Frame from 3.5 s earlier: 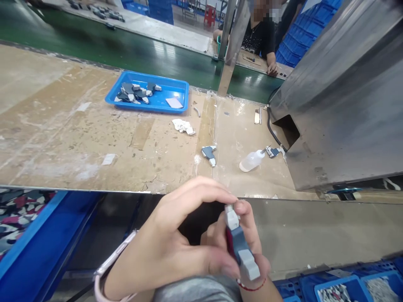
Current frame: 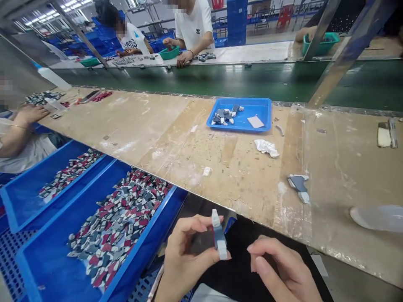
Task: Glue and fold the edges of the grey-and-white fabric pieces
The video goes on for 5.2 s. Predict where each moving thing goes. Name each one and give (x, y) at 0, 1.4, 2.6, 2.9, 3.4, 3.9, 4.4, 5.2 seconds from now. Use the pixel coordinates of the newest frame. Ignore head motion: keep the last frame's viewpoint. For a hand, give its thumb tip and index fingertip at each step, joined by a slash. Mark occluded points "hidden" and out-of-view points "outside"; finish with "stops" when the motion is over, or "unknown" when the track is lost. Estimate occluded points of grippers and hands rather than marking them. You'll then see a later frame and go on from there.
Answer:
grey-and-white piece with maroon side: (299, 186) (299, 186) (295, 183) (353, 251) (367, 294) (351, 287) (338, 260) (360, 283)
left hand: (227, 250)/(205, 233) (154, 205)/(142, 199) (309, 205)/(302, 181) outside/(342, 219) outside/(366, 258) outside/(359, 259) (354, 301)/(340, 253) outside/(350, 251)

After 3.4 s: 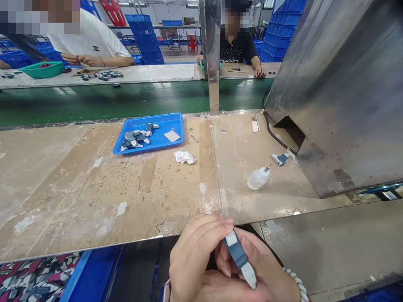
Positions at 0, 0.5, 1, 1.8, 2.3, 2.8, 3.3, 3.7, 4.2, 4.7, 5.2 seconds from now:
grey-and-white piece with maroon side: (239, 256) (235, 256) (226, 240) (241, 248) (245, 245) (241, 255) (244, 265) (243, 255) (234, 239) (238, 234) (240, 236)
left hand: (272, 297)/(230, 230) (262, 280)/(229, 233) (229, 271)/(221, 235) outside/(228, 228) outside/(236, 229) outside/(240, 227) (227, 274)/(237, 232) (232, 264)/(236, 225) (254, 301)/(239, 222) (248, 283)/(230, 212) (243, 286)/(231, 211)
right hand: (240, 234)/(222, 268) (236, 230)/(226, 272) (233, 243)/(218, 238) (235, 269)/(232, 263) (241, 263)/(236, 257) (240, 256)/(227, 264) (242, 236)/(231, 275) (238, 227)/(231, 263) (237, 217)/(224, 243) (234, 218)/(231, 235) (241, 223)/(234, 238)

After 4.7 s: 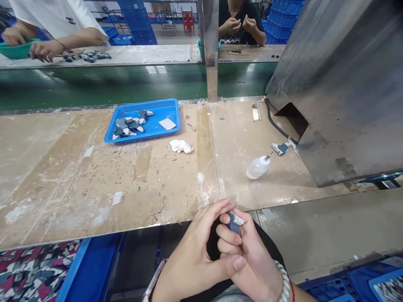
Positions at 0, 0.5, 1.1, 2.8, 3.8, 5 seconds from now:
grey-and-white piece with maroon side: (235, 222) (238, 224) (233, 219) (210, 194) (209, 192) (209, 197)
clear plastic glue bottle: (258, 167) (258, 167) (258, 167) (278, 174) (264, 172) (266, 174)
left hand: (244, 268)/(228, 201) (239, 271)/(228, 200) (242, 252)/(232, 208) (204, 209)/(211, 199) (200, 207)/(212, 197) (225, 195)/(213, 187)
right hand: (231, 207)/(229, 223) (238, 212)/(231, 226) (241, 202)/(226, 228) (290, 179)/(286, 172) (264, 174)/(267, 168) (274, 171)/(273, 165)

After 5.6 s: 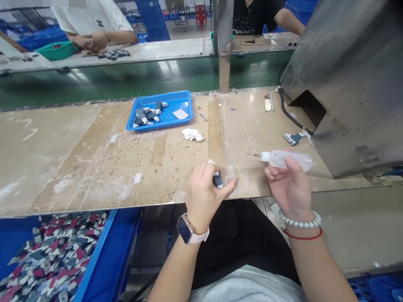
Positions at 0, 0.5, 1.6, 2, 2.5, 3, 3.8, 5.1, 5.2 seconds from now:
grey-and-white piece with maroon side: (218, 180) (217, 178) (222, 177) (222, 176) (222, 178) (223, 178) (223, 178) (227, 177) (227, 177)
clear plastic glue bottle: (287, 160) (293, 160) (289, 163) (276, 172) (269, 173) (264, 174) (262, 173) (274, 176) (272, 174)
left hand: (233, 178)/(220, 178) (230, 175)/(219, 176) (221, 185)/(223, 182) (217, 186)/(225, 181) (214, 190)/(225, 183) (216, 189)/(224, 183) (218, 186)/(225, 184) (228, 183)/(227, 182) (226, 183)/(226, 183)
right hand: (285, 157)/(286, 153) (298, 154)/(293, 159) (289, 157)/(284, 159) (264, 166)/(272, 164) (253, 171)/(261, 166) (247, 175)/(257, 167) (249, 174)/(255, 168) (258, 174)/(266, 168) (256, 173)/(265, 166)

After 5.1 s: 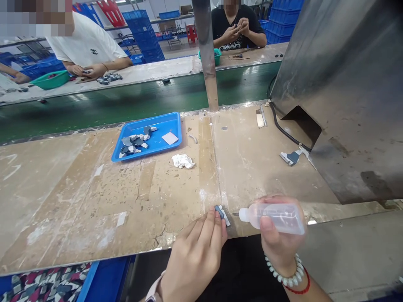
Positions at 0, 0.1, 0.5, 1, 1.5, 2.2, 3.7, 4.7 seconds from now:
grey-and-white piece with maroon side: (222, 216) (222, 215) (219, 212) (220, 211) (220, 212) (218, 212) (201, 217) (196, 248)
clear plastic glue bottle: (274, 217) (272, 214) (263, 204) (260, 208) (257, 210) (256, 209) (273, 203) outside
left hand: (223, 224)/(223, 221) (221, 223)/(221, 222) (214, 216)/(217, 223) (215, 216)/(217, 223) (214, 215)/(216, 225) (211, 216)/(215, 225) (208, 221)/(203, 201) (181, 228)/(207, 229)
right hand: (256, 214)/(264, 205) (254, 212)/(263, 203) (245, 206)/(257, 198) (239, 213)/(253, 202) (236, 218)/(249, 203) (237, 215)/(248, 204) (261, 200)/(269, 193) outside

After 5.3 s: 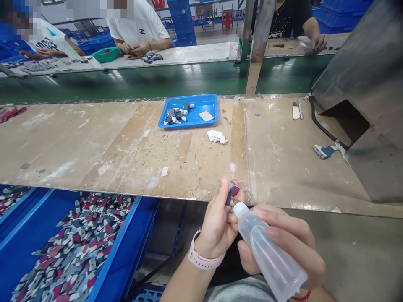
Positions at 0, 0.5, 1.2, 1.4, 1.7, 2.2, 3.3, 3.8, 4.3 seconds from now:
grey-and-white piece with maroon side: (232, 195) (235, 194) (237, 197) (237, 197) (234, 196) (225, 195) (241, 207) (274, 257) (272, 253)
clear plastic glue bottle: (269, 252) (268, 248) (279, 252) (281, 249) (326, 235) (306, 181) (293, 164) stops
left hand: (229, 177)/(236, 192) (231, 178)/(239, 194) (230, 180)/(242, 193) (230, 179)/(243, 194) (232, 178)/(241, 187) (221, 175)/(229, 187) (244, 198)/(253, 184) (278, 281)/(288, 221) (272, 272)/(291, 240)
right hand: (247, 236)/(261, 241) (249, 229)/(260, 232) (255, 230)/(267, 229) (255, 229)/(274, 224) (295, 233)/(335, 214) (316, 177)/(314, 173) (295, 202)/(303, 194) (273, 282)/(264, 257) (270, 273)/(269, 251)

